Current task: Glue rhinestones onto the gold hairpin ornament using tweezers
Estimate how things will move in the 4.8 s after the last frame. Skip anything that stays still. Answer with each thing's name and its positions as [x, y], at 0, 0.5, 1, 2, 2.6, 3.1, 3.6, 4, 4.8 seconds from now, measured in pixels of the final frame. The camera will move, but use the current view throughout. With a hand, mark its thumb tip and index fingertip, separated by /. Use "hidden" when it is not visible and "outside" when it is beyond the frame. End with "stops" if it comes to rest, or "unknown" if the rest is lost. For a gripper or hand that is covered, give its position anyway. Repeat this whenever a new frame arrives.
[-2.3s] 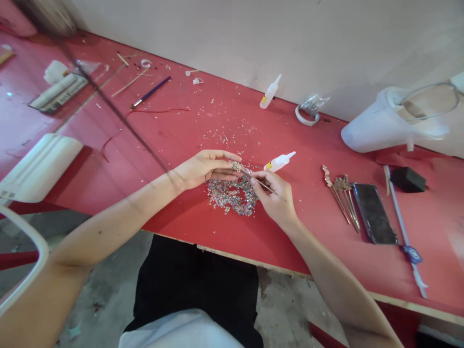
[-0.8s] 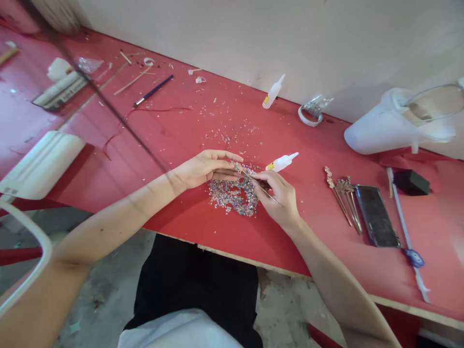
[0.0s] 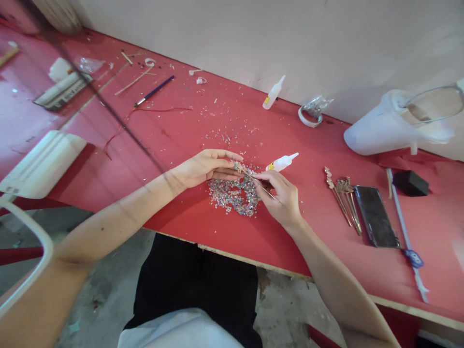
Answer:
gold hairpin with ornate head: [251, 179] [251, 179] [251, 198] [252, 196] stops
left hand: [233, 165]/[242, 160] [233, 164]/[242, 159] [241, 173]/[244, 175] [240, 174]/[244, 174] stops

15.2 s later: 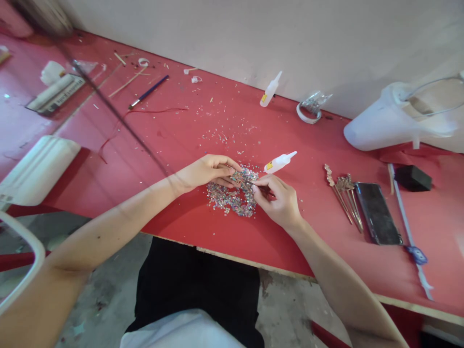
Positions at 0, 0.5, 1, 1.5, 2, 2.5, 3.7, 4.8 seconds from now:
gold hairpin with ornate head: [249, 192] [249, 192] [248, 192] [249, 193] [248, 197] [227, 213] [228, 178] [217, 157]
metal tweezers: [257, 185] [257, 184] [257, 185] [257, 185] [261, 182] [258, 193] [273, 180] [270, 185]
left hand: [236, 172]/[242, 172] [237, 172]/[242, 172] [236, 172]/[242, 172] [236, 172]/[242, 172] [238, 173]/[242, 172] [246, 189]/[250, 180] [250, 183]/[244, 189] [233, 159]/[234, 170]
right hand: [256, 188]/[253, 187] [256, 189]/[253, 188] [255, 188]/[252, 187] [256, 189]/[253, 188] [258, 186]/[257, 184] [244, 192]/[246, 198] [260, 179]/[262, 186] [270, 185]/[261, 184]

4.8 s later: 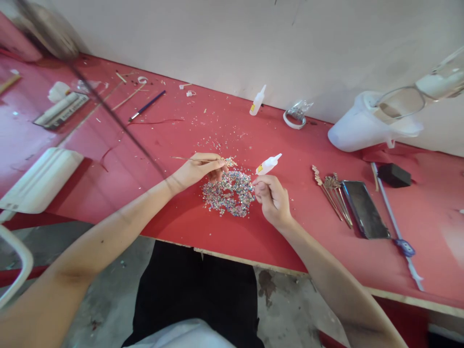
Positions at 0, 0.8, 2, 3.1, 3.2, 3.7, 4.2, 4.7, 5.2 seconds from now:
metal tweezers: [260, 186] [252, 198] [250, 202] [251, 206] [252, 206] [246, 203] [241, 217] [256, 199] [250, 185]
left hand: [225, 163]/[226, 173] [229, 170]/[232, 182] [221, 161]/[224, 172] [222, 159]/[225, 170] [223, 159]/[226, 171] [226, 166]/[228, 177] [226, 165]/[228, 176] [225, 162]/[226, 172] [223, 158]/[226, 170]
right hand: [260, 185]/[252, 185] [248, 196]/[239, 197] [244, 203]/[240, 202] [249, 193]/[251, 200] [250, 189]/[249, 199] [233, 204]/[240, 206] [227, 218]/[224, 216] [244, 194]/[232, 202] [243, 185]/[234, 176]

